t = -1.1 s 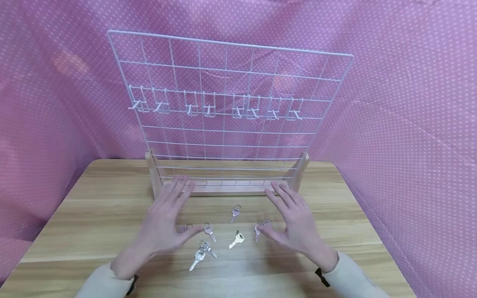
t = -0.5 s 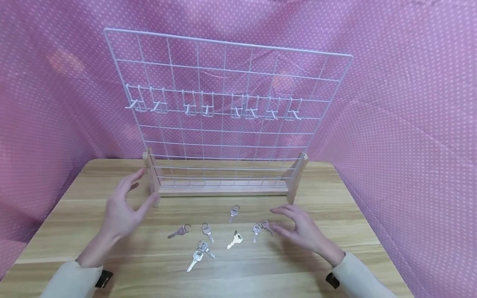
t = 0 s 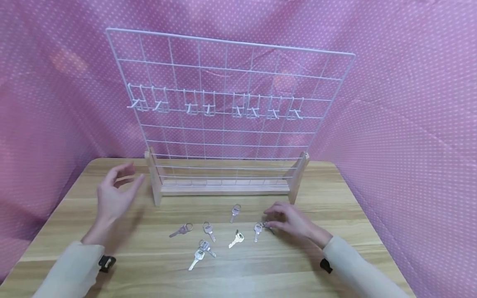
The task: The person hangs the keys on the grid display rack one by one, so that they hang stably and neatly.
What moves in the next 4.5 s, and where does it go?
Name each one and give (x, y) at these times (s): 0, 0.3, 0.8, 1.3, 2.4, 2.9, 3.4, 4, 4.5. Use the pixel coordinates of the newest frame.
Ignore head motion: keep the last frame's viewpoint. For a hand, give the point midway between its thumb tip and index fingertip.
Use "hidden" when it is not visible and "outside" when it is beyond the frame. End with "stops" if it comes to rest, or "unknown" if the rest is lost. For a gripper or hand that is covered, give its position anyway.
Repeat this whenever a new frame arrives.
dark metal key with ring: (268, 226) (268, 226) (268, 227) (267, 227) (280, 190) (291, 164) (297, 134) (297, 126) (292, 126)
left hand: (136, 171) (137, 167) (142, 163) (144, 161) (145, 157) stops
right hand: (262, 219) (260, 220) (257, 222) (258, 222) (281, 185) (292, 154) (299, 127) (298, 118) (292, 137)

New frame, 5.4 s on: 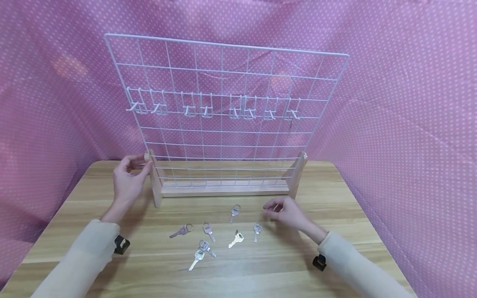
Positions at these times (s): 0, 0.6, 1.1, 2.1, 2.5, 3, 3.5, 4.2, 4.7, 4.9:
silver key with ring: (257, 231) (256, 231) (256, 233) (257, 229) (257, 213) (261, 190) (266, 155) (271, 131) stops
right hand: (261, 212) (255, 226) (254, 227) (254, 223) (256, 209) (261, 184) (266, 148) (274, 122) stops

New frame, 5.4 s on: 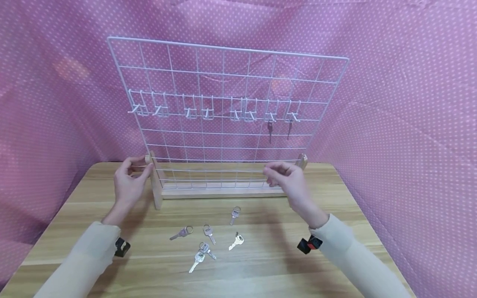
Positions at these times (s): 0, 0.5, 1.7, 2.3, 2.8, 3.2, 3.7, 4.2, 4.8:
brass key with ring: (237, 241) (237, 241) (236, 240) (237, 231) (243, 208) (246, 184) (251, 158) (251, 136) (250, 133)
right hand: (260, 169) (246, 215) (237, 236) (238, 228) (244, 206) (247, 182) (252, 151) (255, 130) (253, 125)

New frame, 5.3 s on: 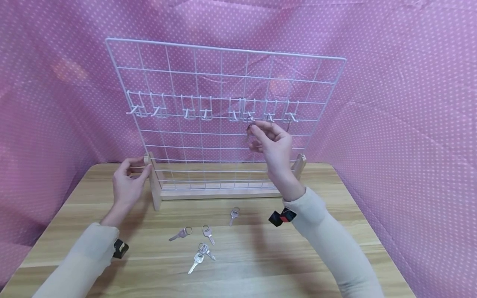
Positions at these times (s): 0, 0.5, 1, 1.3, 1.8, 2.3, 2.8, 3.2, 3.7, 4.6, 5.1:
silver key with ring: (234, 215) (234, 215) (234, 215) (234, 215) (233, 217) (233, 217) (234, 217) (236, 217) (239, 203) (241, 161) (236, 143)
right hand: (249, 127) (242, 169) (237, 203) (235, 209) (232, 210) (231, 212) (232, 211) (233, 207) (238, 194) (240, 151) (237, 131)

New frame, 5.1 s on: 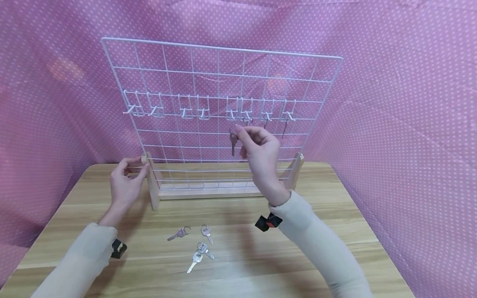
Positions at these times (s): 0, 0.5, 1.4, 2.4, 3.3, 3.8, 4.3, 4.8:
silver key with ring: (233, 142) (233, 134) (231, 129) stops
silver key with ring: (206, 233) (206, 233) (206, 233) (206, 233) (206, 234) (208, 236) (209, 229) (204, 208)
right hand: (235, 130) (236, 122) (231, 139) (208, 220) (200, 229) (202, 230) (206, 223) (202, 202)

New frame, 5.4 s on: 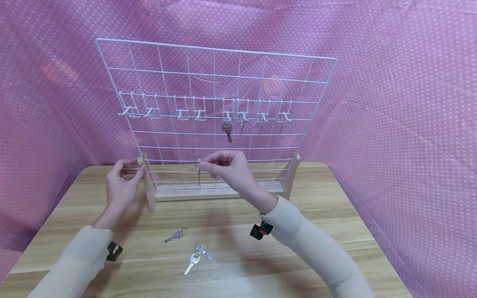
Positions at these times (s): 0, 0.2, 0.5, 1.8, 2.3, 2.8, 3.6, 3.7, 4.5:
silver key with ring: (199, 172) (198, 165) (196, 143) (199, 128) stops
left hand: (137, 164) (138, 164) (138, 163) (137, 164) (138, 164) (138, 164) (138, 164) (137, 165) (167, 210)
right hand: (199, 164) (198, 155) (196, 136) (205, 131) (239, 159) (283, 165) (295, 161) stops

